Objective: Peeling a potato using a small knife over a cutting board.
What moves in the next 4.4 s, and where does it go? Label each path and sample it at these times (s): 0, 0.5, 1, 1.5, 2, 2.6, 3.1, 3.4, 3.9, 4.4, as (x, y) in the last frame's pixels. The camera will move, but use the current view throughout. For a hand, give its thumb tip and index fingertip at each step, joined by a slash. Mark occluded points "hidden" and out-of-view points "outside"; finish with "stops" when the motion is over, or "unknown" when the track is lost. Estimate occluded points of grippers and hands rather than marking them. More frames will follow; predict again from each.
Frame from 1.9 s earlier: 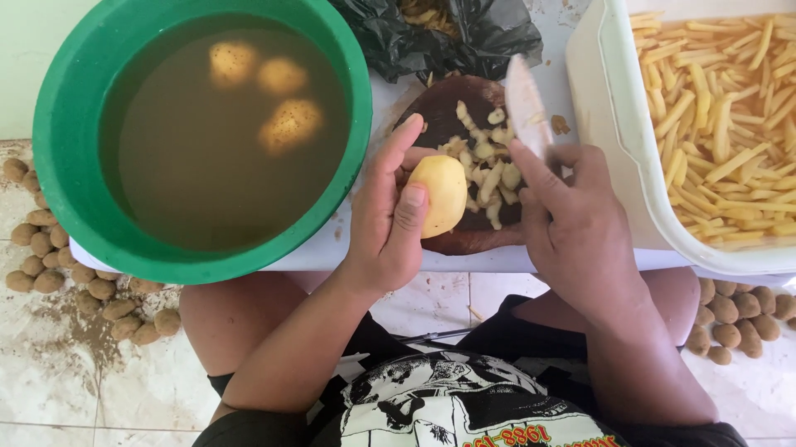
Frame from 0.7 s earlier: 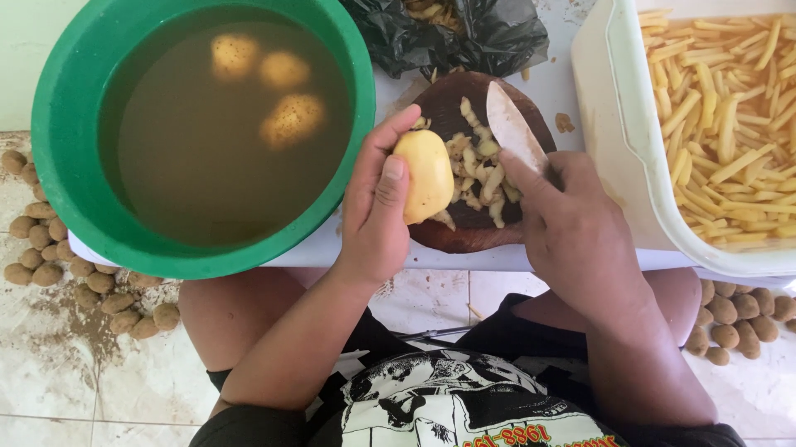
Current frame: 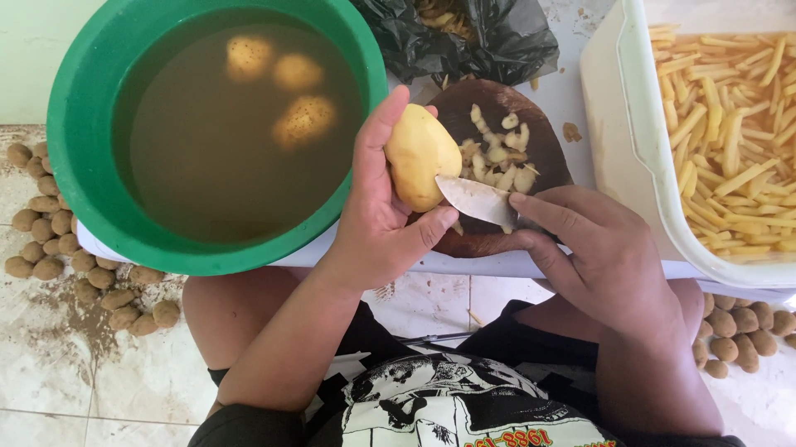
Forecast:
peeled yellow potato: (423, 156) (421, 161) (415, 164) (412, 169) (406, 174) (415, 188) (406, 158) (424, 157) stops
small knife with black handle: (500, 210) (495, 215) (492, 222) (487, 221) (481, 218) (498, 208) (543, 177) (534, 178) (527, 196) (535, 196)
left hand: (450, 218)/(401, 103) (446, 226)/(405, 118) (441, 231)/(391, 128) (430, 233)/(397, 134) (418, 226)/(399, 142) (424, 234)/(433, 153) (427, 203)/(395, 115) (458, 191)/(418, 123) (477, 192)/(421, 122) (483, 203)/(423, 125)
right hand: (519, 238)/(518, 202) (518, 241)/(512, 208) (515, 251)/(512, 215) (506, 244)/(506, 213) (495, 237)/(501, 211) (510, 223)/(521, 198) (543, 219)/(567, 167) (537, 220)/(560, 168) (547, 219)/(523, 217) (556, 218)/(529, 204)

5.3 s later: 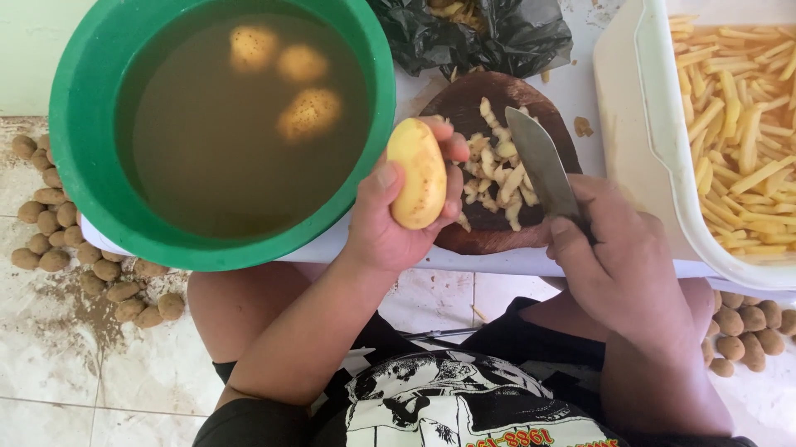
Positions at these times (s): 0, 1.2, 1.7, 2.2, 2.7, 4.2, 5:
peeled yellow potato: (417, 173) (407, 160) (409, 159) (410, 162) (410, 161) (419, 160) (430, 158)
small knife with black handle: (551, 184) (510, 211) (509, 212) (508, 214) (503, 213) (530, 171) (531, 180)
left hand: (391, 171)/(442, 128) (386, 152)/(370, 118) (395, 161)/(370, 119) (391, 160)/(371, 121) (392, 160)/(372, 122) (486, 195)/(399, 124) (480, 183)/(413, 123)
right hand: (568, 230)/(555, 190) (522, 236)/(566, 193) (521, 239)/(559, 197) (518, 239)/(557, 199) (514, 240)/(555, 201) (537, 209)/(588, 176) (537, 222)/(587, 189)

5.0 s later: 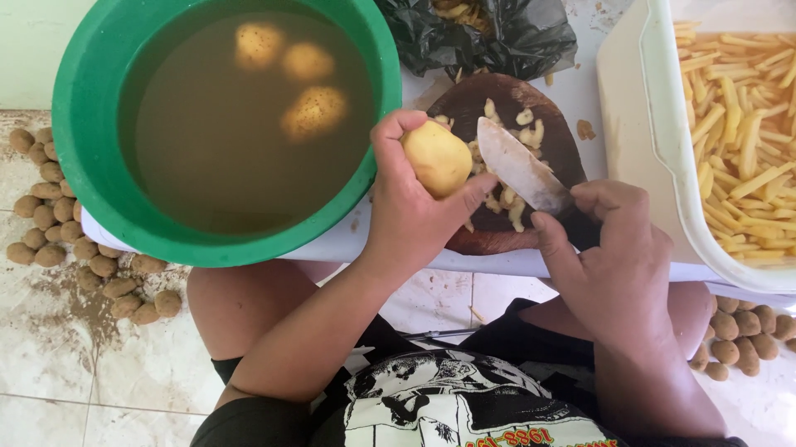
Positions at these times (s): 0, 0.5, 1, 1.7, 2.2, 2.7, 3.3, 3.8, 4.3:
peeled yellow potato: (437, 158) (438, 150) (434, 142) (434, 149) (437, 159) (435, 195) (446, 174) (438, 158) (446, 162)
small knife with black handle: (535, 181) (534, 178) (519, 206) (517, 211) (514, 214) (510, 229) (551, 186) (549, 203) (533, 195)
left hand: (486, 183)/(421, 123) (449, 194)/(421, 104) (443, 195)/(416, 88) (457, 209)/(423, 89) (461, 214)/(437, 104) (449, 241)/(467, 155) (451, 195)/(463, 124) (500, 218)/(435, 108) (508, 231)/(444, 113)
right hand: (540, 223)/(591, 191) (546, 221)/(573, 195) (532, 242)/(558, 206) (533, 245)/(556, 211) (531, 244)/(556, 213) (532, 250)/(557, 224) (564, 229)/(582, 198) (567, 228)/(553, 228) (556, 221)/(543, 225)

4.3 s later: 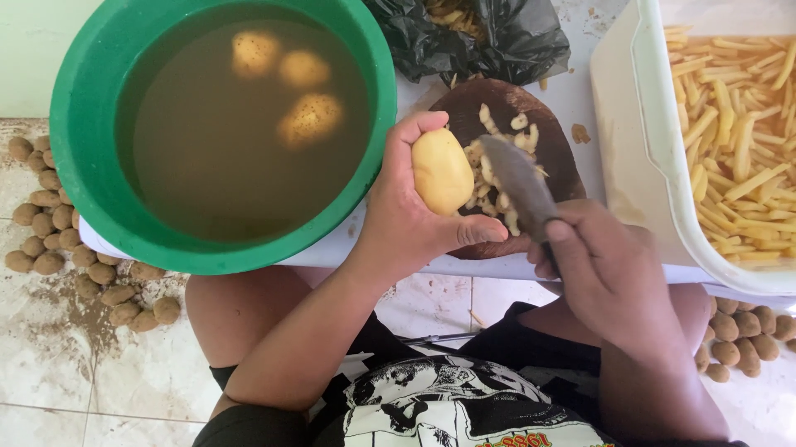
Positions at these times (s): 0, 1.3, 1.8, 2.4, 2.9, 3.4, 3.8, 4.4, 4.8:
peeled yellow potato: (442, 170) (452, 175) (452, 166) (428, 171) (410, 172) (406, 174) (406, 176) (411, 181) (418, 189)
small knife with black handle: (530, 201) (540, 197) (561, 182) (498, 209) (487, 227) (483, 228) (480, 235) (479, 231) (473, 231)
left hand: (503, 239)/(439, 121) (515, 251)/(453, 125) (456, 181)/(430, 118) (409, 158)/(415, 114) (392, 167)/(391, 116) (387, 172)/(383, 116) (375, 159)/(387, 121) (388, 170)/(397, 126) (400, 187)/(402, 131)
right hand: (553, 227)/(540, 230) (568, 225)/(562, 218) (577, 217)/(566, 207) (520, 254)/(526, 216) (511, 253)/(518, 226) (506, 251)/(515, 225) (508, 257)/(512, 231) (500, 249)/(509, 229) (490, 247)/(506, 231)

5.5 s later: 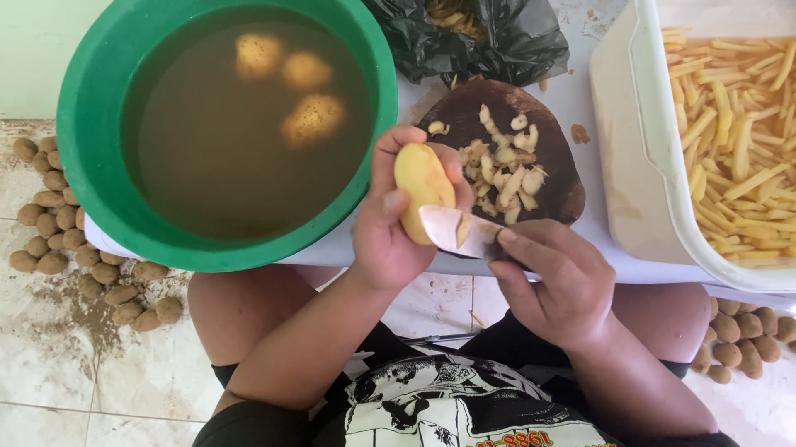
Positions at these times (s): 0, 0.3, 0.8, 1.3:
peeled yellow potato: (424, 191) (404, 180) (415, 182) (434, 198)
small knife with black handle: (476, 237) (461, 236) (459, 239) (455, 251)
left hand: (405, 194)/(417, 138) (357, 161)/(386, 139) (373, 159)/(404, 139) (404, 194)/(427, 159)
right hand: (491, 256)/(509, 236) (486, 257)/(497, 234) (479, 256)/(491, 234) (475, 268)/(492, 245)

